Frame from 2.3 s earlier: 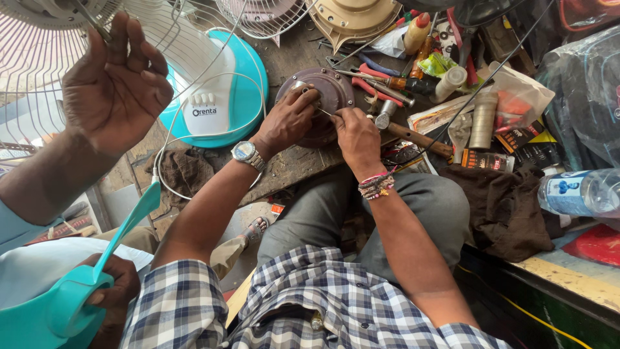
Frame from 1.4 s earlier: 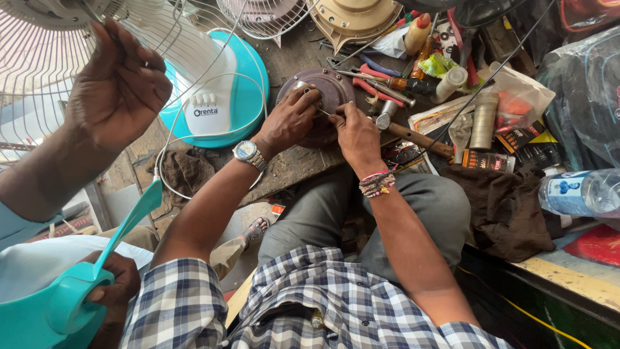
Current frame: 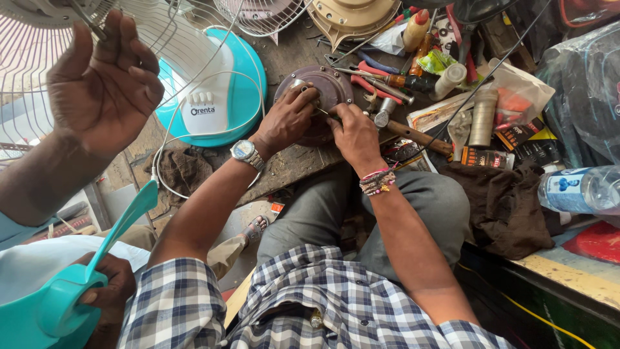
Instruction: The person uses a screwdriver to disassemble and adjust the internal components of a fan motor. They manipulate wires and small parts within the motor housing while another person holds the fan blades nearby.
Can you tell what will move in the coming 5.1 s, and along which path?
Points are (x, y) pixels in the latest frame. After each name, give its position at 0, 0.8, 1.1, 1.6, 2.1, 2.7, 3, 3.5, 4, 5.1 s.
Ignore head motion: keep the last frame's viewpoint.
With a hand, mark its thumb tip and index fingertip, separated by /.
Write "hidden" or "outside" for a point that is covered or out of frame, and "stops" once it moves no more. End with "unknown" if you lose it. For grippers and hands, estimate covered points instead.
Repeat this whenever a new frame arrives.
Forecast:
green-handled screwdriver: (331, 115) (347, 115) (349, 117) (348, 115) (348, 113) (344, 117) (343, 119) (340, 122) stops
left hand: (310, 120)/(315, 106) (311, 121)/(310, 117) (296, 92)/(289, 84) (307, 115)/(279, 86) (298, 115)/(289, 105) (303, 117)/(298, 109) (305, 115)/(302, 110) stops
right hand: (327, 120)/(334, 113) (339, 116)/(345, 107) (341, 118)/(347, 110) (342, 116)/(347, 109) (341, 116)/(345, 109) (339, 117)/(346, 105) (337, 118)/(342, 109) (334, 125)/(338, 117) (331, 125)/(335, 118) (329, 123)/(335, 117)

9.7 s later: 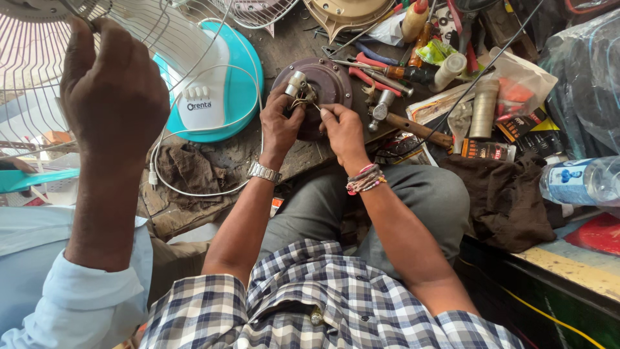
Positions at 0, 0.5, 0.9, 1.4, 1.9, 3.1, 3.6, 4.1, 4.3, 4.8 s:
green-handled screwdriver: (324, 112) (325, 116) (325, 116) (325, 116) (326, 115) (347, 107) (345, 90) (343, 71) (338, 57) (330, 62)
round maroon fan motor: (312, 97) (312, 99) (312, 99) (312, 99) (312, 99) (312, 95) (315, 84) (310, 67) stops
left hand: (300, 108)/(297, 104) (298, 110)/(295, 108) (298, 110)/(296, 109) (299, 110)/(296, 106) (300, 109)/(295, 110) (312, 78)/(304, 68) (319, 63)/(318, 52) (306, 31)/(305, 29) stops
right hand: (323, 111)/(320, 108) (324, 115)/(321, 115) (323, 115)/(321, 114) (323, 115)/(321, 114) (324, 116)/(323, 113) (339, 110)/(346, 99) (340, 91)/(345, 83) (339, 70)/(343, 61) (334, 60)/(338, 49) (325, 64)/(328, 55)

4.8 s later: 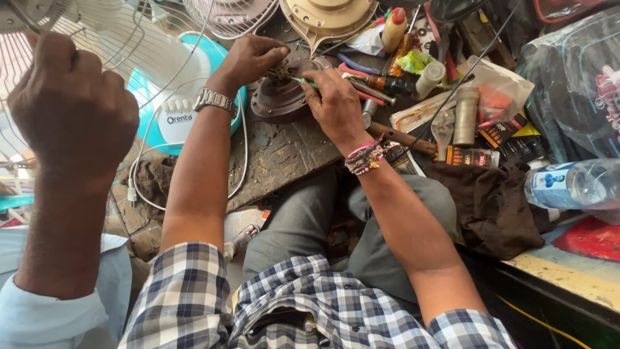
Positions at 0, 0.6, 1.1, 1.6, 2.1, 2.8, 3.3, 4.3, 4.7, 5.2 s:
green-handled screwdriver: (308, 83) (302, 83) (291, 84) (310, 79) (319, 68) (317, 67) (318, 67) (311, 89) (307, 90) (294, 95)
right hand: (302, 85)/(306, 76) (296, 84)/(300, 77) (288, 91)/(293, 83) (307, 80)/(310, 71) (317, 61)/(315, 66) (317, 57)/(315, 62) (318, 58)/(316, 64) (302, 89)/(308, 81) (297, 91)/(304, 83) (291, 100)/(296, 87)

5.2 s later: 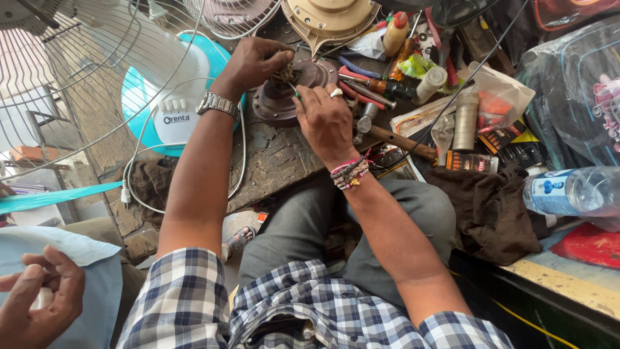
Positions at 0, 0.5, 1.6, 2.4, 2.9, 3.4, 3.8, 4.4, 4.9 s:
green-handled screwdriver: (297, 94) (291, 87) (316, 90) (295, 89) (291, 80) (294, 78) (303, 83) (315, 89) (312, 90)
right hand: (294, 99)/(300, 86) (290, 92)/(294, 83) (308, 88)/(314, 80) (295, 99)/(298, 85) (295, 102)/(292, 77) (293, 93)/(301, 70) (297, 90)/(299, 68) (309, 90)/(315, 82) (304, 88)/(312, 81)

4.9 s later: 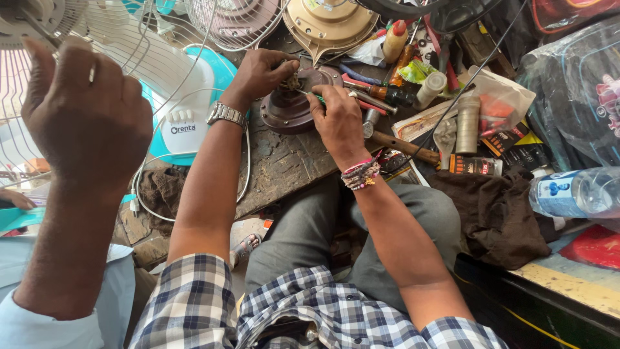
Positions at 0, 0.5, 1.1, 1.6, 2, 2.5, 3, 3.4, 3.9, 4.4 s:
green-handled screwdriver: (317, 97) (302, 94) (298, 94) (314, 96) (317, 98) (310, 99) (298, 92) (306, 92) (316, 92) (326, 93)
right hand: (309, 95)/(316, 89) (298, 99)/(306, 95) (298, 98)/(309, 71) (309, 100)/(313, 88) (311, 98)/(316, 90) (303, 97)/(314, 98) (293, 111)/(302, 86) (300, 105)/(302, 78) (296, 110)/(301, 87) (315, 92)/(323, 86)

